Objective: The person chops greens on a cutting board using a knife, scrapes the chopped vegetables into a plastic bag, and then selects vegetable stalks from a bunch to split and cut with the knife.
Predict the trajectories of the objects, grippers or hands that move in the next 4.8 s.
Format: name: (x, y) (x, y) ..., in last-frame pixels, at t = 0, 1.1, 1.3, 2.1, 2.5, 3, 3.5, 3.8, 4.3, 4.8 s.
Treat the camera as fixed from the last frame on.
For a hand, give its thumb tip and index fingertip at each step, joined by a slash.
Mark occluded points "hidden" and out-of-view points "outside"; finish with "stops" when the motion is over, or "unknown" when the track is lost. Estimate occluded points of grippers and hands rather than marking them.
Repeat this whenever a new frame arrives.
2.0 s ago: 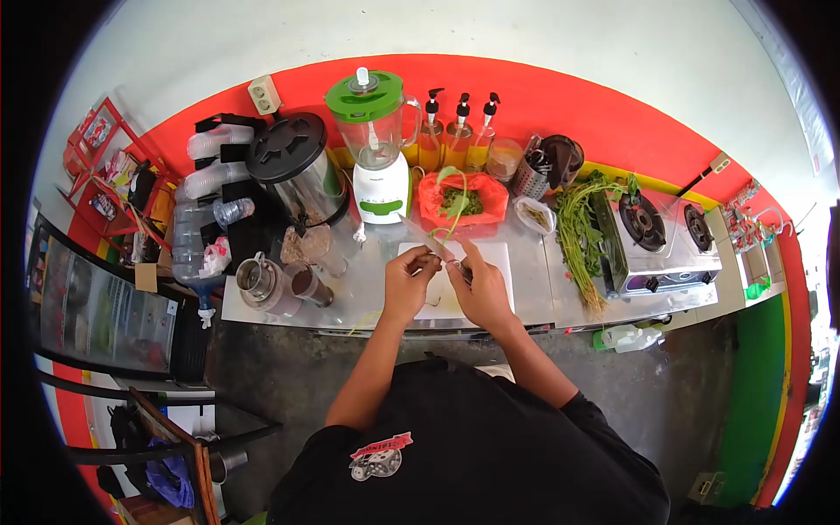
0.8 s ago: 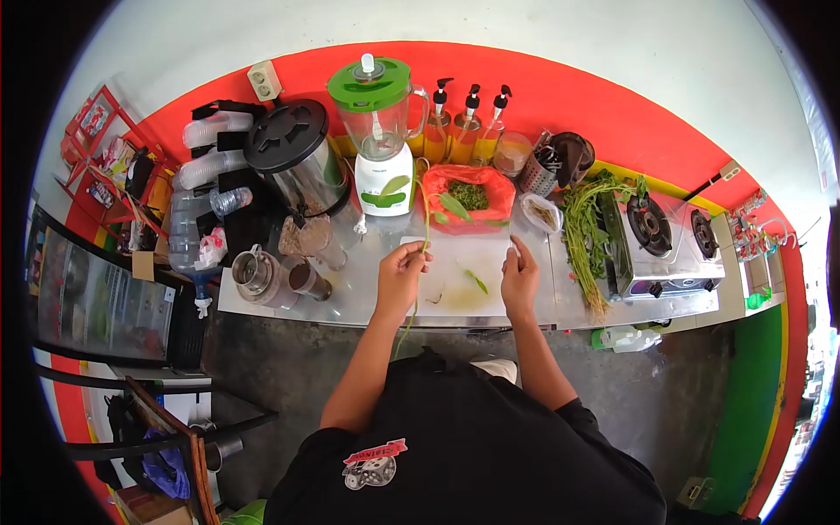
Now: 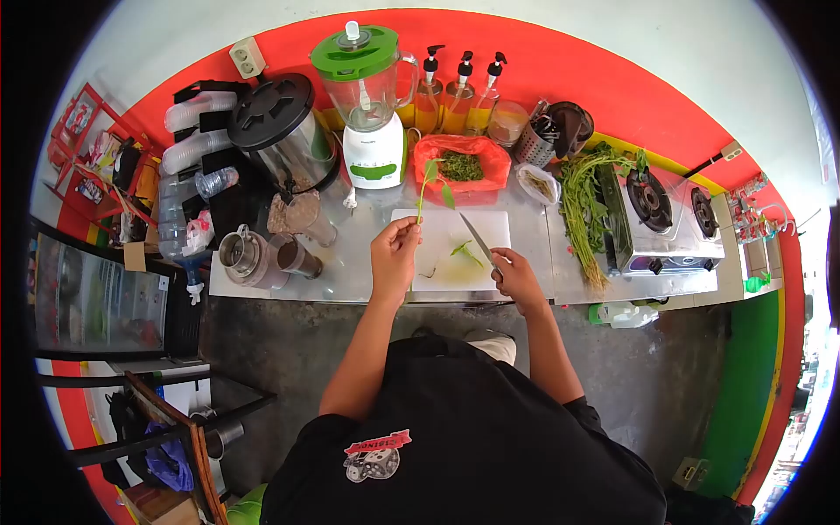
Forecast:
kitchen knife: (480, 244) (446, 232) (439, 228) (433, 217) (431, 220) (441, 237) (478, 227) (462, 247) (468, 220) (459, 230)
long water spinach stalk: (419, 220) (428, 241) (433, 241) (430, 235) (428, 243) (436, 254) (428, 252) (419, 252) (426, 248) (431, 247)
left hand: (419, 227)/(420, 221) (425, 227)/(431, 223) (431, 231)/(436, 224) (424, 219)/(426, 213) (424, 230)/(425, 221) (436, 241)/(438, 231) (426, 239)/(429, 235) (420, 236)/(426, 230) (429, 233)/(437, 234) (431, 239)/(440, 237)
right hand: (493, 257)/(488, 255) (455, 242)/(447, 225) (447, 235)/(439, 214) (449, 238)/(442, 213) (440, 235)/(432, 212) (450, 247)/(436, 230) (483, 241)/(480, 232) (470, 259)/(466, 262) (480, 243)/(471, 236) (472, 241)/(463, 242)

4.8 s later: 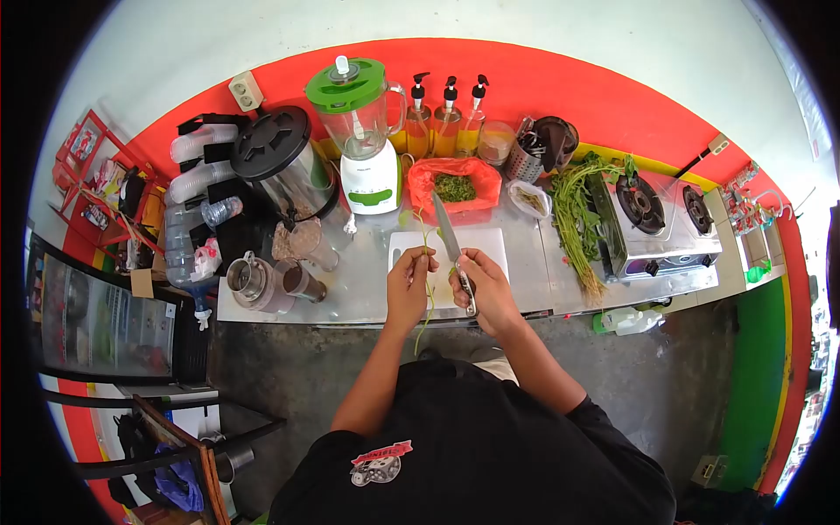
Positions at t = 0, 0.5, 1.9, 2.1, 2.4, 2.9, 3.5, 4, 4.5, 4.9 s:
kitchen knife: (451, 247) (439, 241) (478, 244) (464, 250) (462, 261) (454, 249) (472, 234) (516, 237) (470, 268) (490, 264)
long water spinach stalk: (427, 265) (427, 258) (425, 253) (425, 252) (421, 251) (423, 255) (435, 253) (420, 250) (415, 250) (412, 257)
left hand: (426, 258)/(435, 255) (423, 247)/(431, 245) (434, 249)/(433, 246) (437, 249)/(437, 246) (433, 248)/(433, 246) (439, 250)/(441, 247) (440, 256)/(441, 252) (424, 252)/(422, 250) (417, 252)/(415, 248) (415, 258)/(414, 255)
right hand: (463, 256)/(456, 258) (453, 245)/(437, 242) (479, 250)/(477, 234) (468, 264)/(467, 253) (468, 268)/(461, 268) (463, 275)/(459, 242) (478, 263)/(477, 234) (511, 243)/(517, 221) (471, 279)/(474, 272) (487, 281)/(484, 282)

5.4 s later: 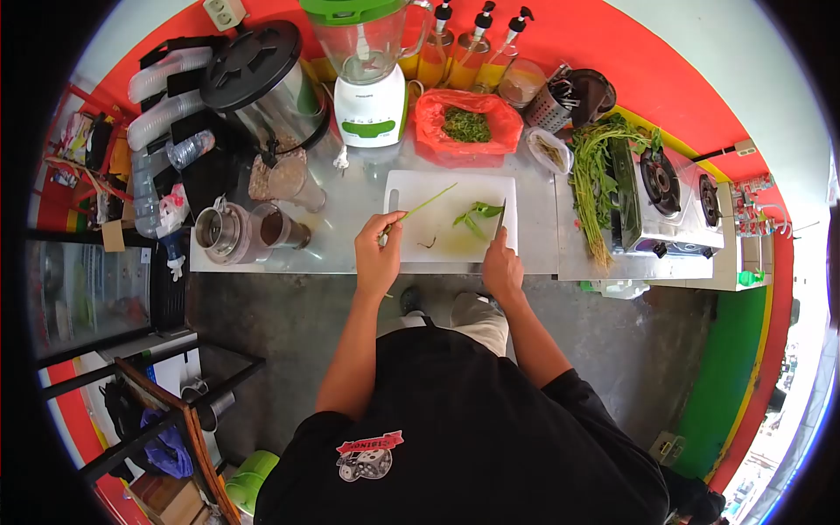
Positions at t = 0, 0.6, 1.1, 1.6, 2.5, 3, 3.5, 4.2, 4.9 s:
kitchen knife: (500, 226) (420, 215) (481, 220) (517, 228) (484, 218) (481, 217) (535, 211) (490, 209) (470, 215)
long water spinach stalk: (398, 220) (334, 247) (419, 207) (472, 216) (469, 216) (450, 223) (462, 205) (456, 214) (451, 221)
small pile of green leaves: (476, 217) (405, 209) stops
left hand: (398, 224)/(404, 215) (335, 251)/(335, 239) (432, 208)/(433, 200) (478, 221)/(479, 217) (464, 225)/(473, 217) (449, 227)/(453, 222) (485, 191)/(485, 190) (454, 230)/(455, 216) (450, 230)/(456, 220)
right hand: (492, 248)/(507, 229) (423, 240)/(428, 210) (476, 240)/(488, 221) (507, 259)/(519, 239) (488, 260)/(493, 225) (484, 251)/(486, 214) (535, 245)/(542, 217) (500, 239)/(500, 209) (488, 251)/(477, 216)

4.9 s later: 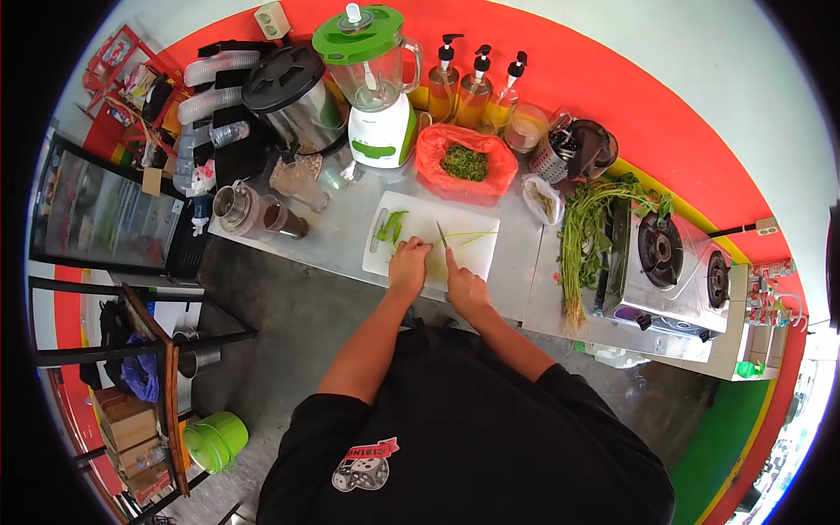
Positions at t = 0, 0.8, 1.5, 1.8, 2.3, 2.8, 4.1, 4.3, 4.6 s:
kitchen knife: (445, 245) (480, 244) (508, 244) (474, 244) (449, 252) (444, 246) (462, 284) (458, 290) (449, 288)
long water spinach stalk: (425, 247) (444, 241) (461, 232) (434, 244) (425, 259) (425, 257) (431, 251) (433, 255) (424, 254)
left hand: (422, 254)/(431, 247) (449, 240)/(457, 234) (473, 227)/(480, 219) (434, 250)/(436, 240) (424, 262)/(427, 256) (424, 265)/(428, 259) (443, 269)/(442, 258) (445, 276)/(440, 259) (436, 277)/(432, 257)
right hand: (454, 282)/(451, 248) (477, 271)/(486, 245) (505, 265)/(515, 244) (475, 270)/(480, 243) (458, 278)/(455, 251) (455, 284)/(450, 250) (477, 293)/(473, 278) (473, 299)/(470, 279) (466, 303)/(463, 280)

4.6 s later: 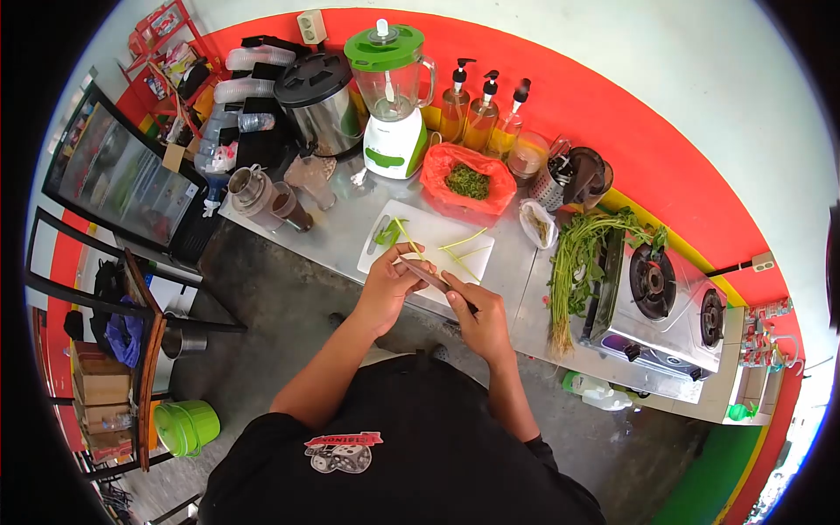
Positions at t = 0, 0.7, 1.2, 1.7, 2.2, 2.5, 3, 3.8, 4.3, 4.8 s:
kitchen knife: (433, 280) (432, 274) (457, 279) (433, 265) (407, 252) (394, 249) (390, 245) (385, 215) (385, 215) (361, 208)
long water spinach stalk: (413, 245) (405, 240) (440, 252) (422, 236) (405, 229) (399, 226) (395, 226) (395, 238) (391, 228) (364, 232)
left hand: (422, 267)/(421, 250) (418, 262)/(416, 246) (446, 269)/(449, 270) (422, 244)/(429, 248) (399, 230)/(406, 233) (387, 214)/(397, 219) (387, 226)/(394, 229) (383, 221)/(398, 222) (374, 236)/(379, 236) (348, 231)/(352, 232)
right hand: (448, 295)/(448, 274) (443, 288)/(441, 270) (469, 294)/(465, 269) (445, 288)/(435, 262) (409, 267)/(411, 242) (394, 264)/(399, 237) (392, 252)/(394, 228) (385, 246)/(391, 223) (391, 242)/(397, 218) (367, 236)/(371, 217)

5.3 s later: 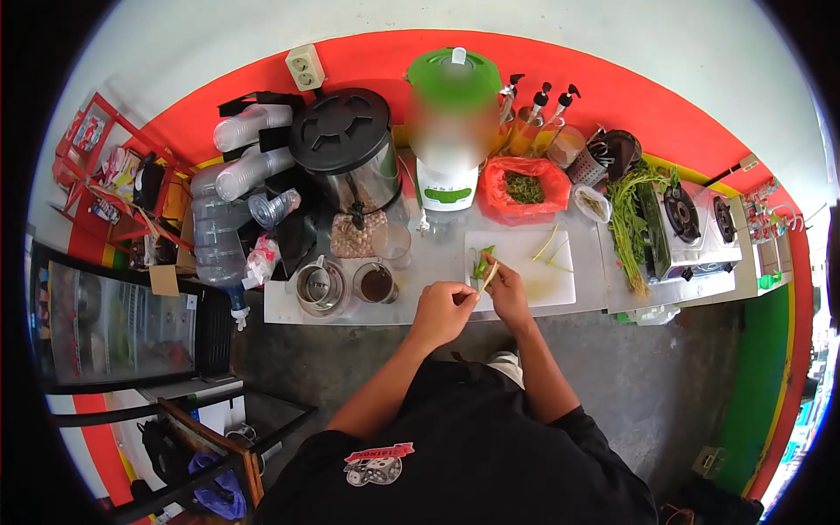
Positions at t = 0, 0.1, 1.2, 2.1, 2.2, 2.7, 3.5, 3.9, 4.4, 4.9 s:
kitchen knife: (487, 259) (492, 262) (592, 267) (646, 271) (645, 265) (608, 242) (605, 272) (618, 272) (615, 265) (614, 259)
short green stem piece: (555, 265) (555, 265) (555, 265) (563, 271) (568, 235) (552, 231) (599, 239) (615, 237) (612, 228) (615, 229)
left hand: (475, 295)/(471, 295) (469, 291)/(466, 289) (493, 273)/(485, 275) (555, 254)/(550, 252) (566, 245)/(561, 243) (549, 238)/(545, 236) (605, 252)/(602, 251) (620, 250)/(618, 252) (617, 243)/(611, 243) (621, 244)/(616, 243)
right hand: (487, 268)/(482, 255) (495, 267)/(487, 257) (598, 269)/(584, 265) (650, 272)/(640, 267) (650, 268)/(640, 263) (613, 252)/(599, 252) (617, 280)/(604, 255) (628, 281)/(617, 254) (624, 274)/(614, 248) (620, 270)/(615, 245)

